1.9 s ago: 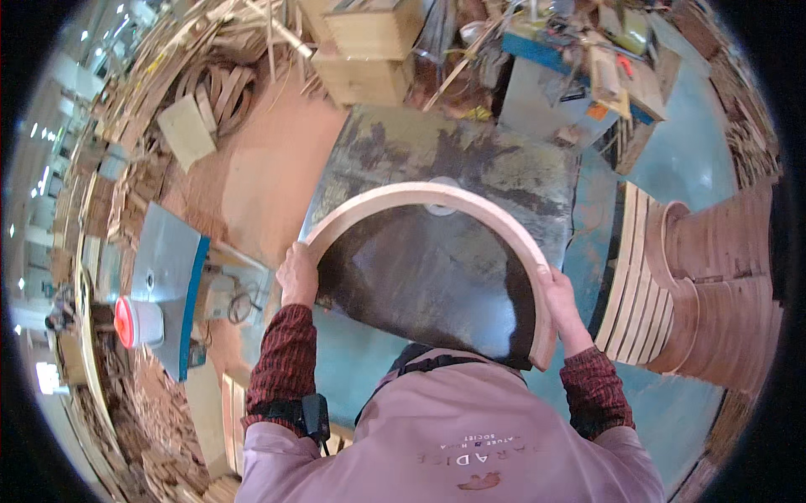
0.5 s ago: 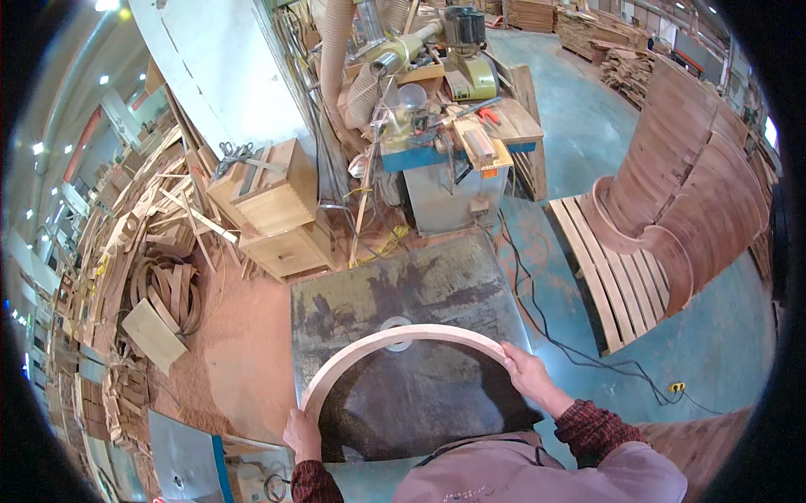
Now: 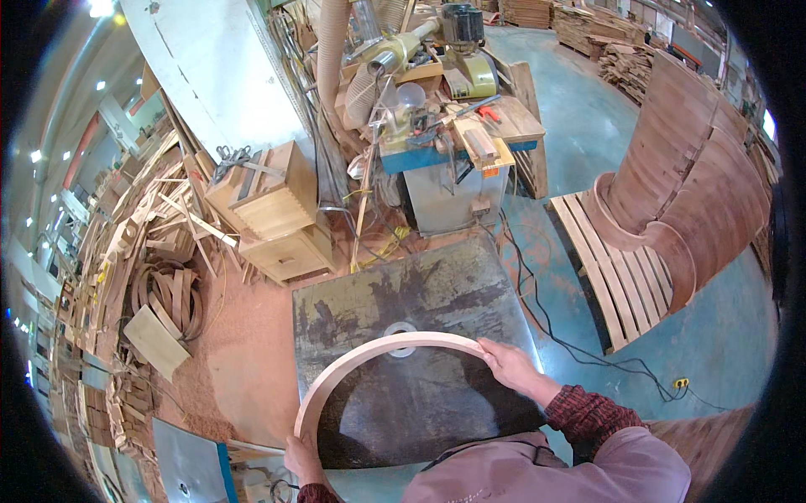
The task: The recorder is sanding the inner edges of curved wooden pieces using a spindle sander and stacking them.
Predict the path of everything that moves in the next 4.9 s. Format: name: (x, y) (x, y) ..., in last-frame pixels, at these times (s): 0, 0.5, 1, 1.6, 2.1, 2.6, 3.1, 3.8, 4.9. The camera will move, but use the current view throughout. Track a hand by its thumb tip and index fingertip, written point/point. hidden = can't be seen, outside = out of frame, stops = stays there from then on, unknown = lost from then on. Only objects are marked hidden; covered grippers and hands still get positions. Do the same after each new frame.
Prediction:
curved wooden piece: (375, 346) (312, 375) (261, 380) (248, 367) (249, 244) (374, 194) (549, 276) (565, 292) (549, 306)
left hand: (308, 434)/(299, 444) (291, 454)/(285, 464) (265, 448)/(264, 458) (256, 453)/(259, 467) (318, 388)/(335, 388) (462, 333)/(467, 348) (470, 367)/(461, 357) (437, 305)/(425, 286) (397, 339)/(389, 333)
right hand: (488, 356)/(483, 341) (435, 349)/(428, 335) (366, 328)/(359, 316) (371, 278)/(364, 276) (360, 376)/(353, 360) (485, 345)/(467, 343) (610, 363)/(602, 352) (618, 367)/(611, 364) (596, 365)/(589, 358)

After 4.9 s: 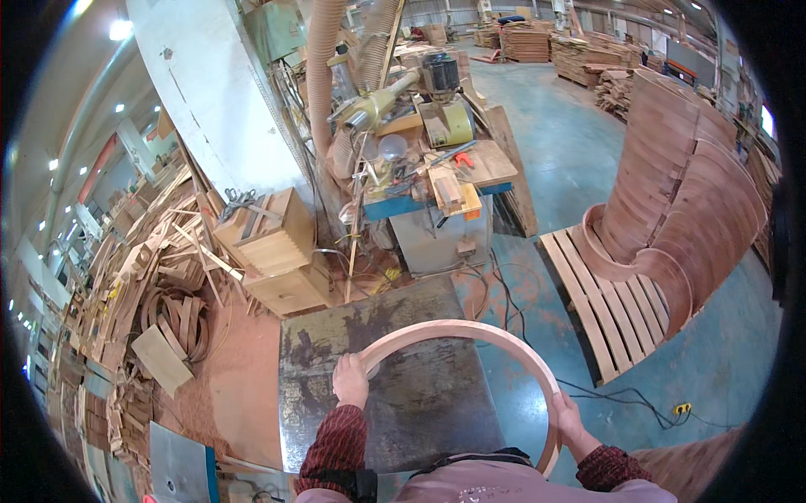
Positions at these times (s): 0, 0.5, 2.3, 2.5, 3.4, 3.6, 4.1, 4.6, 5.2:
curved wooden piece: (504, 340) (489, 341) (396, 357) (390, 360) (392, 360) (384, 360) (375, 363) (342, 370) (290, 386)
left hand: (363, 365)/(356, 359) (353, 377)/(346, 374) (299, 441)/(294, 440) (297, 443)/(292, 445) (310, 409)/(301, 412) (306, 409)/(299, 414) (294, 431)/(287, 439) (285, 446)/(277, 451) (266, 464)/(263, 474)
right hand: (556, 396)/(552, 390) (549, 396)/(546, 389) (478, 379)/(478, 374) (470, 377)/(472, 371) (502, 407)/(502, 388) (500, 401)/(498, 383) (474, 389)/(472, 372) (439, 381)/(435, 366) (385, 373)/(379, 360)

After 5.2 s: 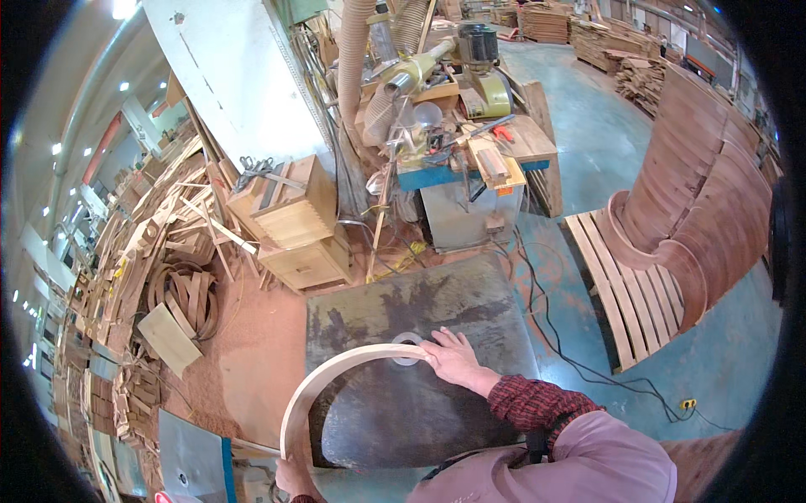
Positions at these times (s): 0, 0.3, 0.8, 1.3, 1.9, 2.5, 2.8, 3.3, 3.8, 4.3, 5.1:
curved wooden piece: (321, 375) (286, 383) (274, 345) (331, 359) (422, 386) (526, 369) (616, 350) (698, 350) (727, 420) hidden hidden
left hand: (292, 459)/(288, 469) (277, 459)/(275, 469) (262, 435)/(261, 446) (246, 431)/(241, 429) (300, 364)/(277, 347) (487, 369)/(505, 345) (591, 339)/(603, 317) (699, 349)/(698, 333) unknown
right hand: (429, 359)/(422, 345) (388, 349)/(381, 335) (370, 319)/(366, 310) (399, 328)/(404, 343) (465, 374)/(465, 386) (570, 394)/(551, 384) (638, 391)/(615, 399) (662, 433)/(664, 418) unknown

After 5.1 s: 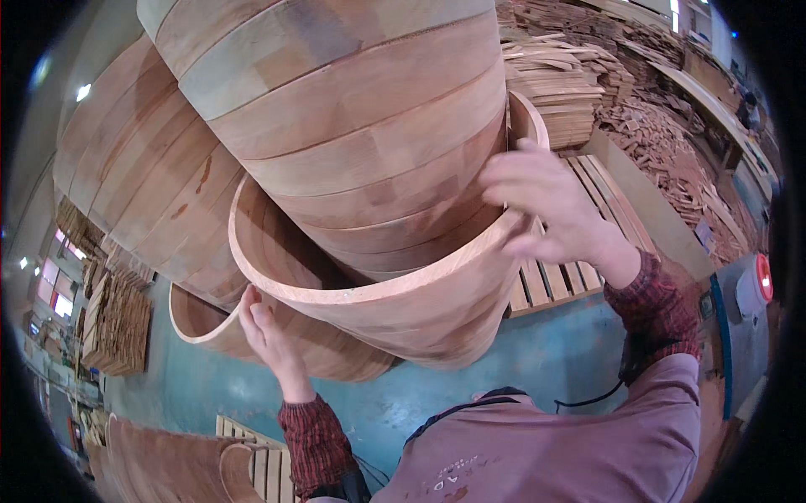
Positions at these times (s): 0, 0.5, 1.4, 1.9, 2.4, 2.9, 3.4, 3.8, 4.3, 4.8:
curved wooden piece: (384, 302) (393, 285) (393, 283) (394, 294) (397, 291) (397, 286) (407, 263) (411, 249) stops
left hand: (252, 306)/(253, 290) (262, 279)/(261, 252) (258, 279)/(262, 249) (259, 287)/(263, 257) (265, 293)/(260, 260) (308, 292)/(274, 271) (293, 298)/(264, 267) (319, 316)/(308, 297) (476, 388)/(471, 379) (556, 354)/(553, 348)
right hand: (503, 243)/(497, 195) (569, 151)/(548, 135) (569, 133)/(538, 126) (566, 138)/(533, 131) (568, 136)/(537, 131) (571, 141)/(540, 134) (549, 139)/(522, 129) (546, 214)/(537, 208) (543, 402)/(541, 410) (599, 429)/(591, 432)

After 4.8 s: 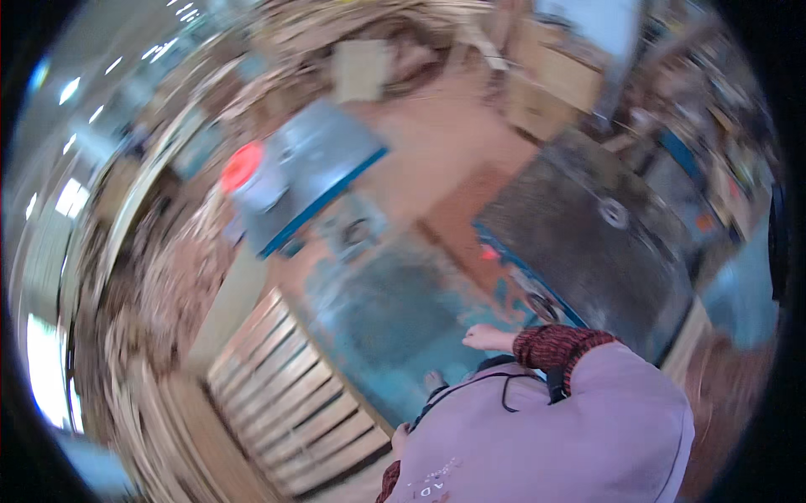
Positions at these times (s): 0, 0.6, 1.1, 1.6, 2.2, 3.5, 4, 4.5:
curved wooden piece: hidden (700, 358) (700, 358) (700, 358) (700, 358) (697, 350) (683, 334) (683, 361)
left hand: (415, 424)/(410, 423) (409, 363)/(405, 356) (518, 395)/(517, 384) (586, 384)/(588, 375) (641, 366)/(639, 359) (677, 353)/(677, 348) (675, 354)/(675, 348) (703, 313)/(693, 307)
right hand: (463, 342)/(469, 342) (512, 428)/(510, 434) (536, 457)/(531, 456) (534, 465)/(524, 467) (589, 443)/(582, 446) (687, 388)/(685, 384) (667, 388)/(665, 388) (685, 406)/(682, 408)

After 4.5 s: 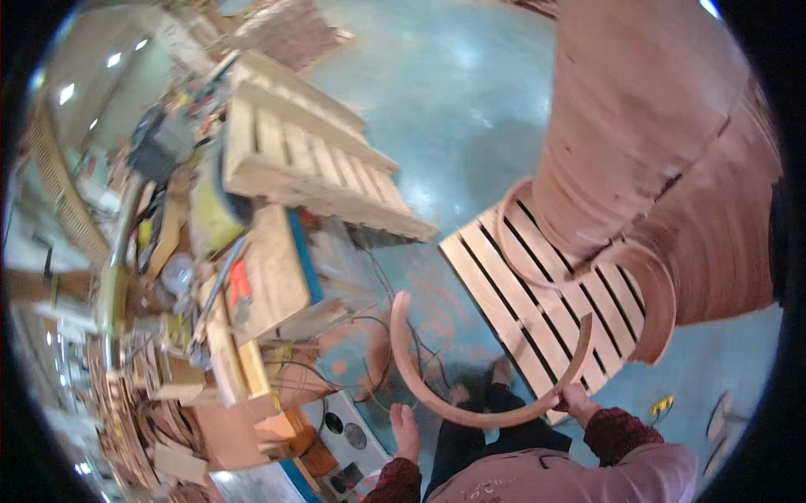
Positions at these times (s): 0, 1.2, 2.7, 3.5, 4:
curved wooden piece: (472, 419) outside outside outside outside
left hand: (405, 407)/(397, 404) outside outside outside outside
right hand: (555, 391)/(556, 392) (414, 496)/(417, 485) outside outside outside

